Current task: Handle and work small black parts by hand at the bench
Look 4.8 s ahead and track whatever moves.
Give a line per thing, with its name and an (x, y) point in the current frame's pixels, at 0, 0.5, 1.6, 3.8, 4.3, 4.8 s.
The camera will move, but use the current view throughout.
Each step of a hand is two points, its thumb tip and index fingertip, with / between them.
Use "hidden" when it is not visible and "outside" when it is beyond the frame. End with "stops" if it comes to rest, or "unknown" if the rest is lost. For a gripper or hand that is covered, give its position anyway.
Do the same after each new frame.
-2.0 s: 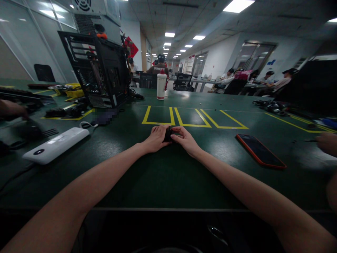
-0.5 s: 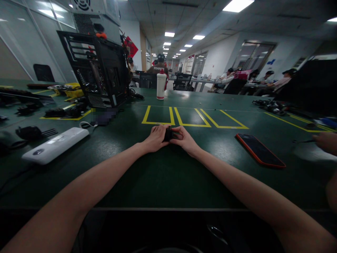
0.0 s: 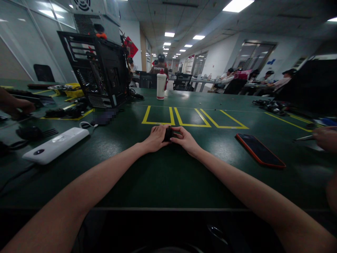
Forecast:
black computer mouse: (166, 134) (166, 134) (169, 172) hidden (69, 171) (64, 170)
black computer mouse: (175, 135) (174, 135) (186, 174) (213, 181) stops
left hand: (170, 142)/(171, 127) (170, 142)/(170, 127) (175, 186)/(181, 159) unknown
right hand: (171, 140)/(172, 130) (172, 138)/(172, 129) (183, 186)/(176, 164) (205, 180)/(199, 173) (207, 181)/(200, 174) (207, 183)/(200, 175)

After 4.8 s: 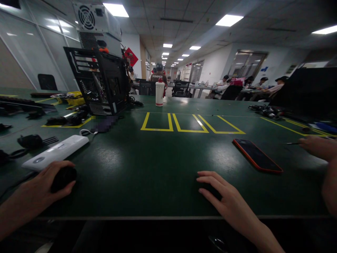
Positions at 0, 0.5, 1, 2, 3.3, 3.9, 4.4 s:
black computer mouse: (63, 178) (80, 163) (166, 136) stops
black computer mouse: (210, 189) (210, 188) (176, 139) stops
left hand: (72, 177)/(74, 165) (87, 166)/(87, 154) (169, 141)/(169, 129) (171, 144)/(170, 130) stops
right hand: (204, 189)/(197, 182) (205, 188)/(197, 182) (173, 137)/(171, 134) (171, 139)/(169, 134) stops

